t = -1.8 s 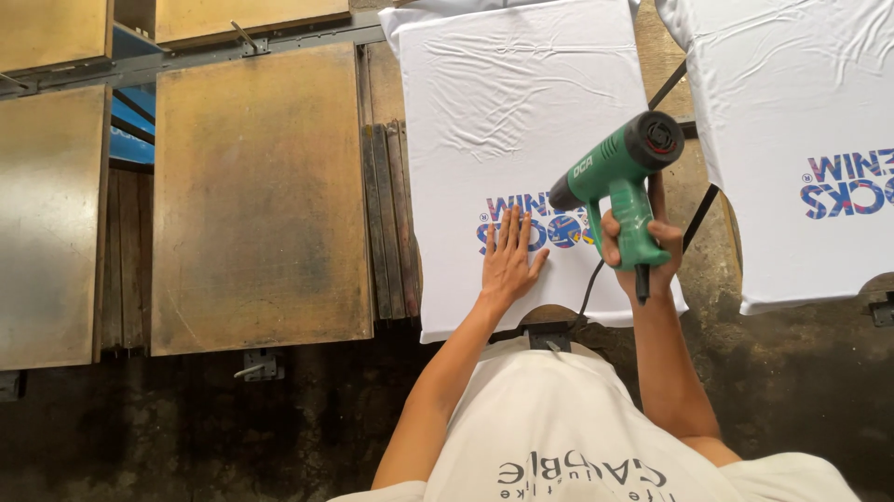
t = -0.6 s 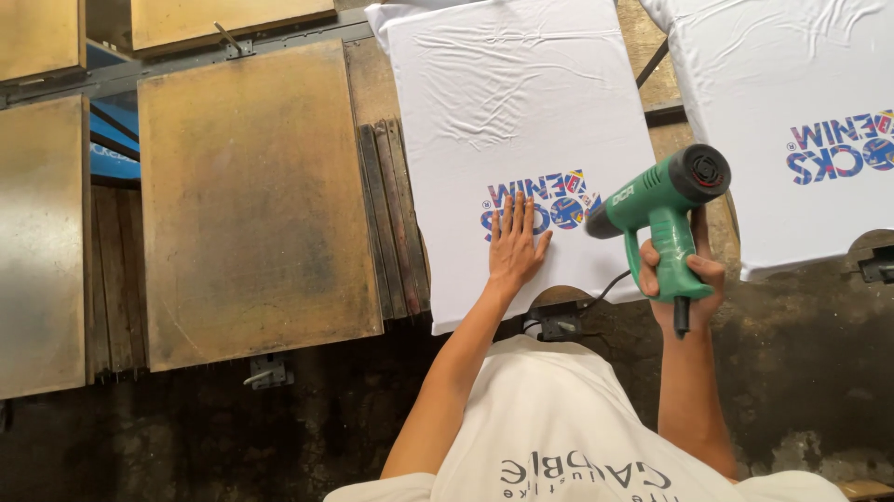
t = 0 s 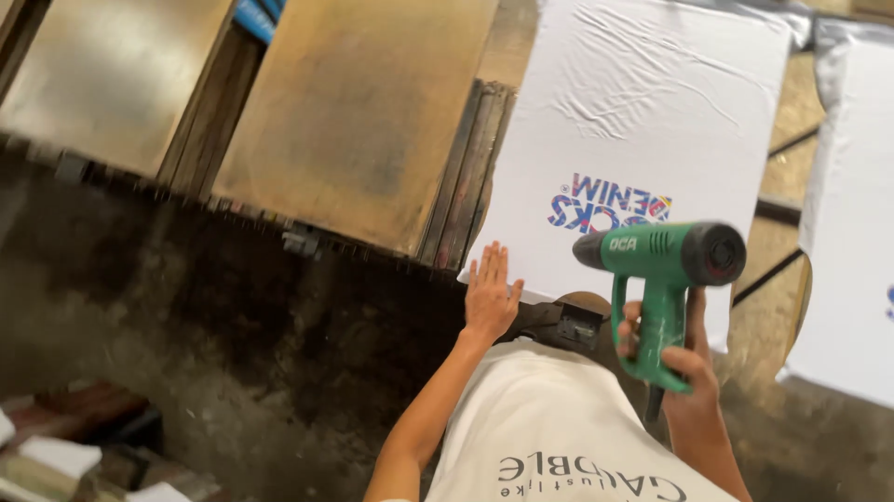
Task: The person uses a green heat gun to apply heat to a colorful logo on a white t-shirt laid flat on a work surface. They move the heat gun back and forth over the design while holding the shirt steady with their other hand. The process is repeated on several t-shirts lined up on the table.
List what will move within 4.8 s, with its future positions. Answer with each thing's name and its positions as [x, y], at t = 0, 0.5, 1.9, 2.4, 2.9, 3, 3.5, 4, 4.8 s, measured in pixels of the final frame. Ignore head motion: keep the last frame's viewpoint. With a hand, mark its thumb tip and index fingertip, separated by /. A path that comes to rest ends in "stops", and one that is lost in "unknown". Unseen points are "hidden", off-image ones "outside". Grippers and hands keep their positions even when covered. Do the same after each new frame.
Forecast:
green heat gun: [662, 273] [579, 395] [282, 456] [229, 388] [82, 349] [36, 346] outside outside outside
left hand: [524, 279]/[506, 248] [465, 393]/[430, 386] outside [209, 484]/[133, 498] [4, 426]/outside outside outside outside outside
right hand: [665, 354]/[691, 272] [621, 470]/[605, 449] outside/[275, 459] [257, 427]/[249, 395] [107, 386]/[106, 361] [66, 379]/[58, 359] outside outside outside

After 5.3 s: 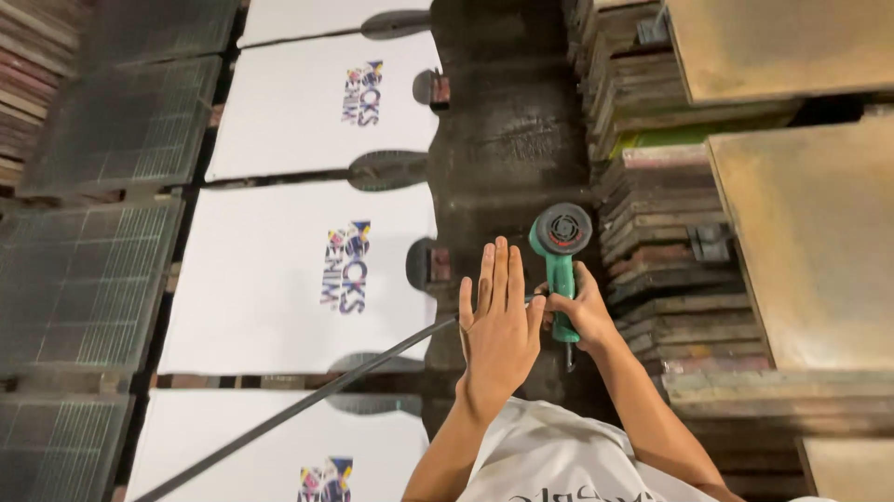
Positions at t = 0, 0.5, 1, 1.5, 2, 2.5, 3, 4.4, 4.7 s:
green heat gun: [560, 251] [534, 32] [464, 1] outside outside outside outside outside outside
left hand: [542, 295]/[516, 248] [517, 16]/outside outside [416, 19]/[398, 31] outside outside outside outside outside
right hand: [542, 302]/[551, 278] [521, 74]/[532, 57] [466, 30]/[464, 16] outside outside outside outside outside outside

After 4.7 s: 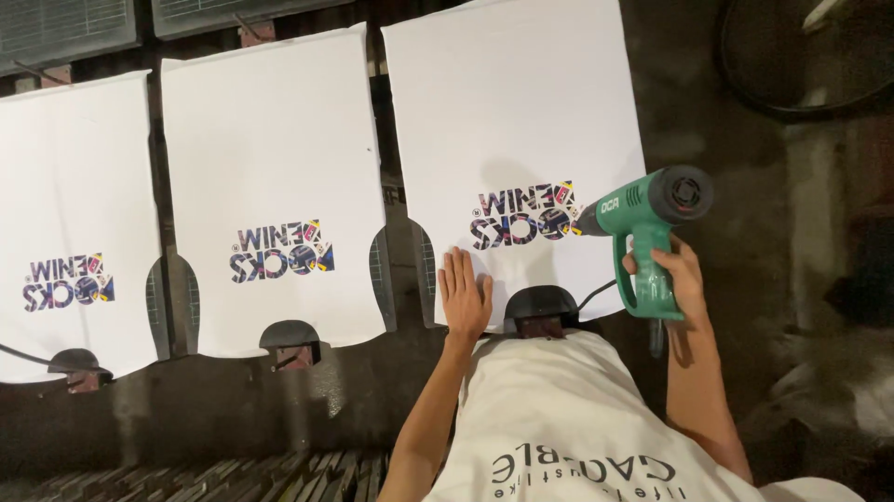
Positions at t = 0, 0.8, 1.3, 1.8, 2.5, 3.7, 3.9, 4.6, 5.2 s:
green heat gun: [647, 220] [651, 231] [645, 215] [634, 204] [638, 205] [663, 233] [661, 222] [655, 200] [641, 196]
right hand: [653, 252]/[634, 243] [652, 262]/[638, 250] [647, 248]/[632, 237] [635, 235]/[621, 225] [643, 236]/[624, 228] [665, 264]/[648, 251] [662, 256]/[645, 243] [658, 230]/[640, 224] [647, 228]/[627, 220]

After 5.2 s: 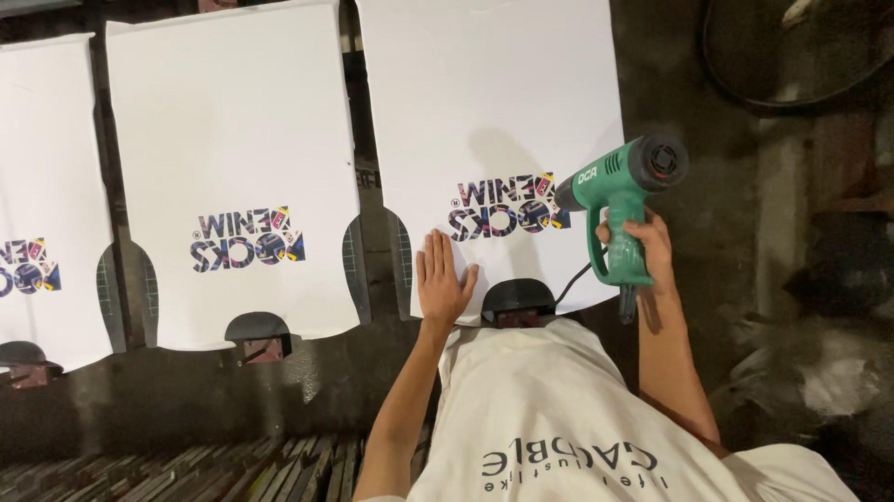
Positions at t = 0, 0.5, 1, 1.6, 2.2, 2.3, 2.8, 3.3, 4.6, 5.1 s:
green heat gun: [622, 191] [631, 207] [636, 219] [626, 222] [636, 202] [633, 201] [621, 191] [634, 195] [630, 215] [633, 201]
right hand: [626, 225]/[606, 215] [634, 244]/[616, 230] [637, 256]/[619, 243] [634, 258]/[614, 247] [637, 236]/[621, 223] [635, 234]/[618, 222] [623, 223]/[605, 212] [633, 227]/[616, 219] [639, 249]/[615, 238] [632, 237]/[614, 225]

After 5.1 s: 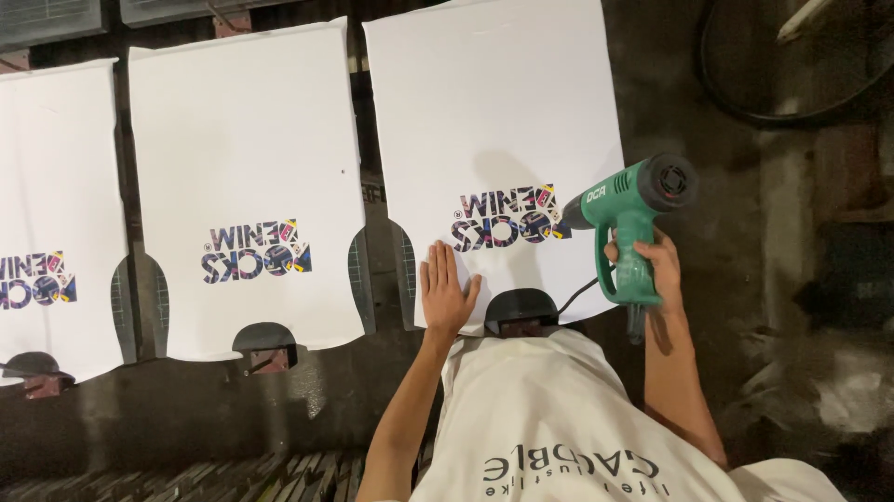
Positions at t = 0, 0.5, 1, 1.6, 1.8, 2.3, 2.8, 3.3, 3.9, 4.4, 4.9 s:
green heat gun: [630, 211] [626, 210] [636, 231] [625, 223] [624, 210] [638, 211] [632, 235] [624, 211] [634, 204] [614, 227] [601, 215]
right hand: [630, 245]/[612, 234] [628, 244]/[610, 230] [637, 267]/[619, 255] [629, 260]/[609, 247] [626, 246]/[608, 234] [640, 249]/[622, 234] [639, 271]/[616, 261] [628, 245]/[609, 233] [635, 236]/[619, 225] [621, 259]/[606, 246] [607, 249]/[588, 239]

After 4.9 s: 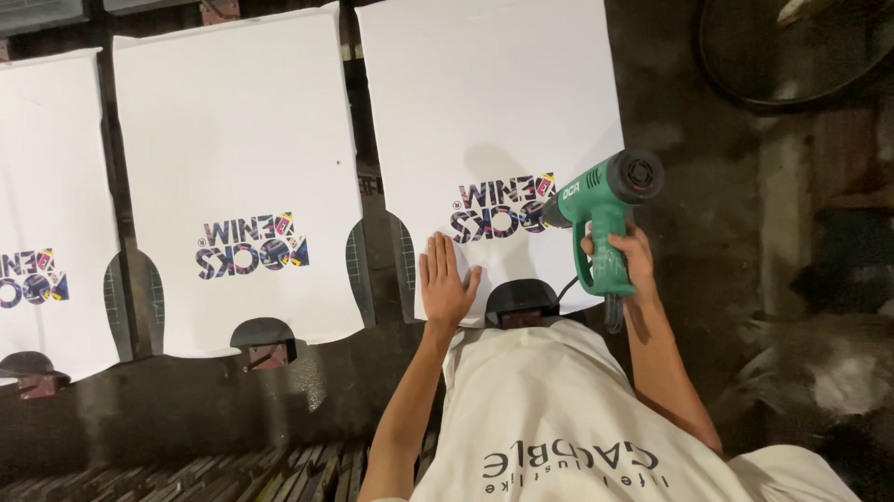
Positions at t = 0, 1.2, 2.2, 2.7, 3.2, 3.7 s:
green heat gun: [603, 204] [582, 190] [595, 212] [598, 219] [580, 217] [581, 206]
right hand: [609, 238]/[590, 228] [589, 225]/[571, 217] [604, 249]/[584, 239] [602, 254]/[584, 246] [591, 252]/[571, 243] [589, 241]/[571, 231]

